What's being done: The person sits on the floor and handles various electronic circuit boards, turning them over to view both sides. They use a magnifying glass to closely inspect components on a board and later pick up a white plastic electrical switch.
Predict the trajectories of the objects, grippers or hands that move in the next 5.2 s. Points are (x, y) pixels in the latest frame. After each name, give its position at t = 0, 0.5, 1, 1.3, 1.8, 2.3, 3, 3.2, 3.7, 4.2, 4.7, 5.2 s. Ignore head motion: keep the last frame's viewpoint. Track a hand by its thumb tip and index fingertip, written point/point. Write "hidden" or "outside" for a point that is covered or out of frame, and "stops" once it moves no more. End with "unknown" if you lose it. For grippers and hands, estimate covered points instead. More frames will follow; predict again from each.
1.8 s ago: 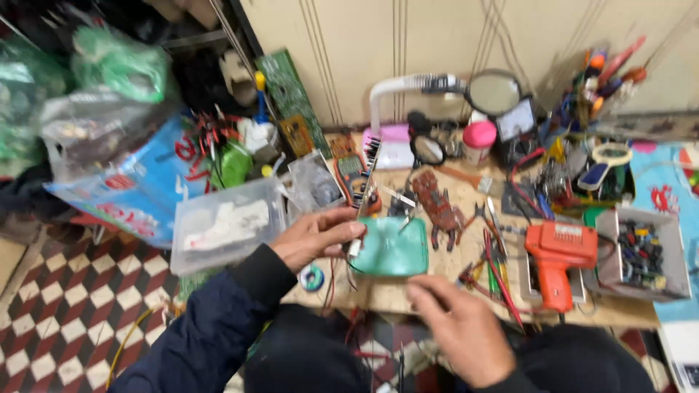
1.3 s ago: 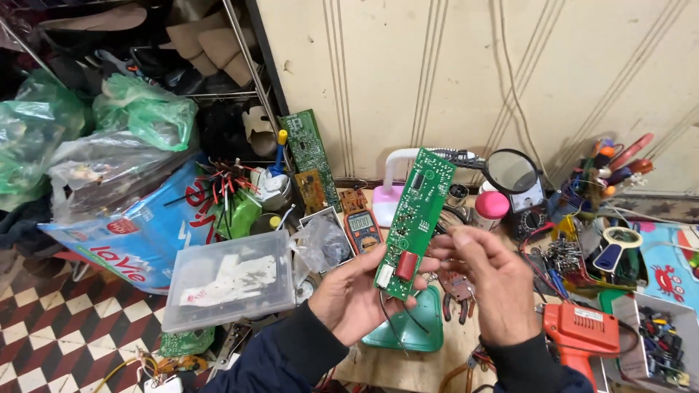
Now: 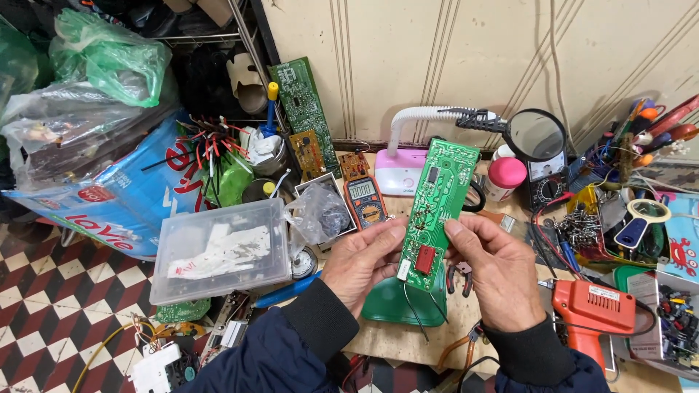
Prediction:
long circuit board, green on one side and tan on the other: (437, 213) (436, 218) (437, 217) (434, 219) (430, 222) (428, 223) (423, 226) stops
left hand: (401, 232)/(412, 222) (405, 236)/(414, 230) (407, 236)/(414, 231) (408, 238)/(410, 234) (408, 242)/(407, 236) (408, 243)/(406, 241) (406, 246)/(403, 245) stops
right hand: (449, 227)/(445, 224) (448, 229)/(442, 228) (450, 230)/(441, 231) (447, 231)/(441, 235) (443, 234)/(438, 240) (441, 236)/(437, 240) (437, 239)/(432, 245) (434, 241)/(428, 244) (435, 241)/(430, 245) (435, 240)/(429, 247) (438, 238)/(430, 249) (442, 236)/(431, 251)

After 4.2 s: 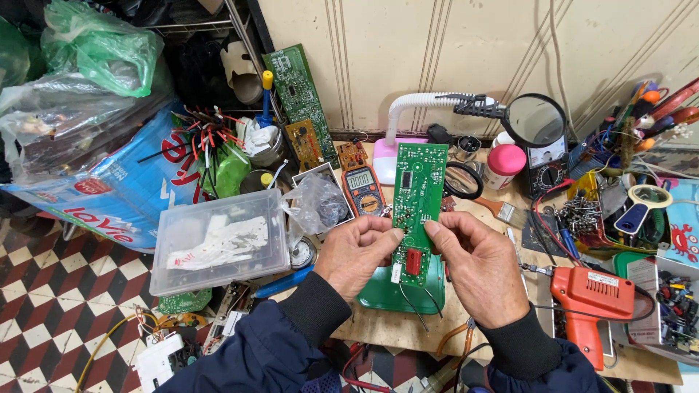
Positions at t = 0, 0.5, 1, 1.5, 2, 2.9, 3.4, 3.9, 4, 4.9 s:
long circuit board, green on one side and tan on the other: (418, 214) (419, 214) (418, 215) (418, 216) (423, 211) (405, 190) (408, 199) (410, 194) (410, 194) (408, 218)
left hand: (399, 233)/(397, 234) (400, 232)/(397, 233) (399, 231)/(396, 231) (399, 232)/(395, 231) (417, 234)/(408, 236) (403, 212)/(399, 211) (401, 212)/(400, 210) (405, 217)/(404, 213) (407, 217)/(405, 214) (348, 206)/(350, 202)
right hand: (430, 227)/(424, 234) (433, 224)/(425, 236) (437, 222)/(427, 237) (435, 224)/(426, 240) (437, 219)/(428, 208) (418, 262)/(428, 239) (433, 255)/(431, 236) (434, 255)/(431, 240) (430, 258)/(432, 239) (422, 255)/(408, 230)

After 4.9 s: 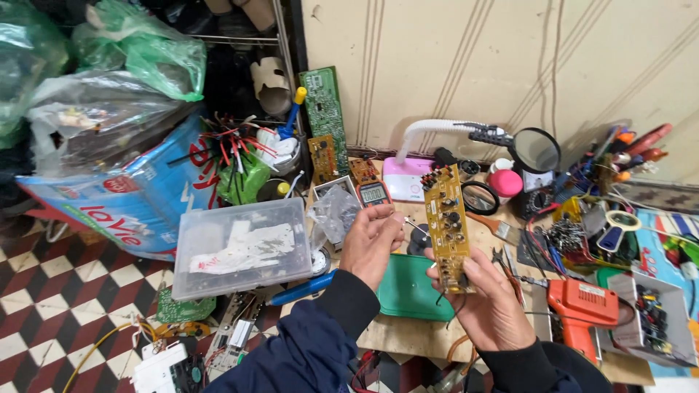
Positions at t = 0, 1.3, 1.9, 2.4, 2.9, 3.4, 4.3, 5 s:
long circuit board, green on one side and tan on the other: (449, 229) (452, 253) (447, 254) (451, 254) stops
left hand: (399, 216)/(393, 213) (448, 219)/(446, 223) (447, 224)/(442, 228) (445, 215)/(442, 212) (430, 210)/(429, 204) (428, 211)/(431, 208) (424, 203)/(434, 204) (430, 210)/(433, 207)
right hand: (465, 262)/(445, 241) (470, 286)/(458, 272) stops

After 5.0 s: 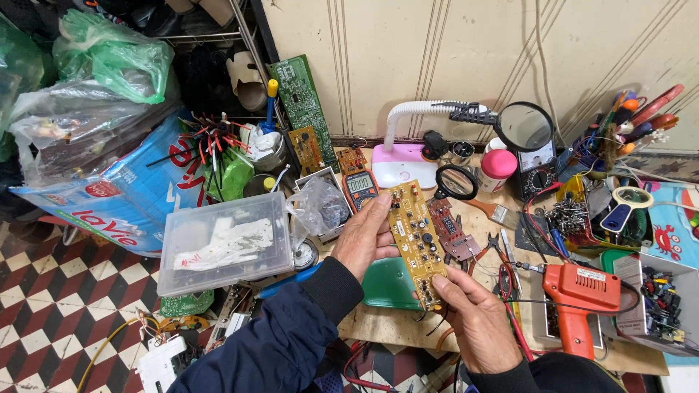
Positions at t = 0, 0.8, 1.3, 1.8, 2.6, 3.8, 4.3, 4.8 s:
long circuit board, green on one side and tan on the other: (418, 246) (431, 239) (430, 241) (428, 244) (430, 241) (421, 238) (385, 225) (317, 124)
left hand: (386, 198)/(399, 194) (419, 247)/(418, 241) (418, 244)/(411, 244) (415, 234)/(406, 247) (419, 264)/(415, 235) (409, 247)/(407, 238) (373, 225)/(376, 231) (313, 147)/(315, 150)
right hand: (436, 279)/(429, 264) (448, 276)/(437, 260) (446, 277)/(436, 262) (444, 278)/(435, 262) (445, 279)/(437, 262) (457, 275)/(440, 264) (457, 277)/(448, 263) (525, 223)/(515, 208)

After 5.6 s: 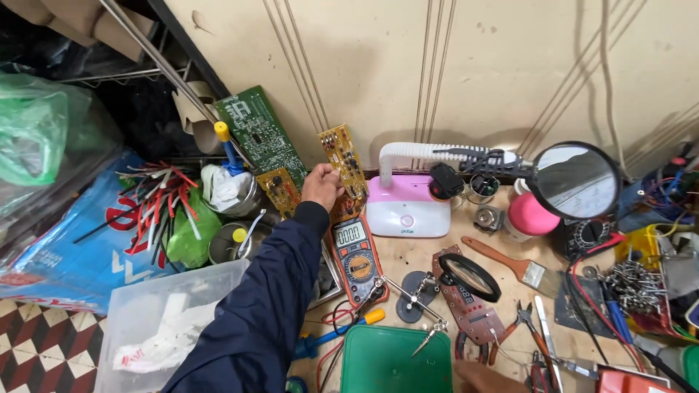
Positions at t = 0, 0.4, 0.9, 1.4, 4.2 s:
left hand: (336, 171)/(336, 175) (333, 176)/(333, 171) (78, 378)/(143, 368) outside outside
right hand: (445, 388)/(446, 370) (438, 392)/(431, 365) outside outside unknown

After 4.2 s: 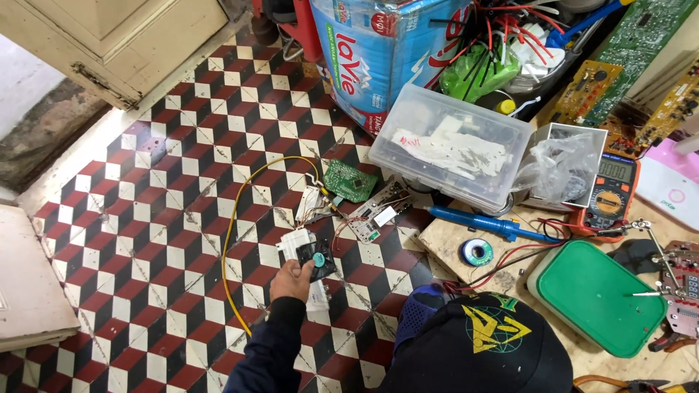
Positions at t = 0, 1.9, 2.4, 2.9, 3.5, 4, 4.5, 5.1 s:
wide light-green circuit board with heat sink: (378, 212) (378, 212) (384, 207) (394, 229) outside outside outside outside
white plastic device with black fan: (306, 267) (342, 144) (344, 157) stops
left hand: (314, 264)/(302, 269) (367, 163)/(359, 156) (389, 228)/(375, 217) (374, 233)/(387, 229) outside outside outside outside

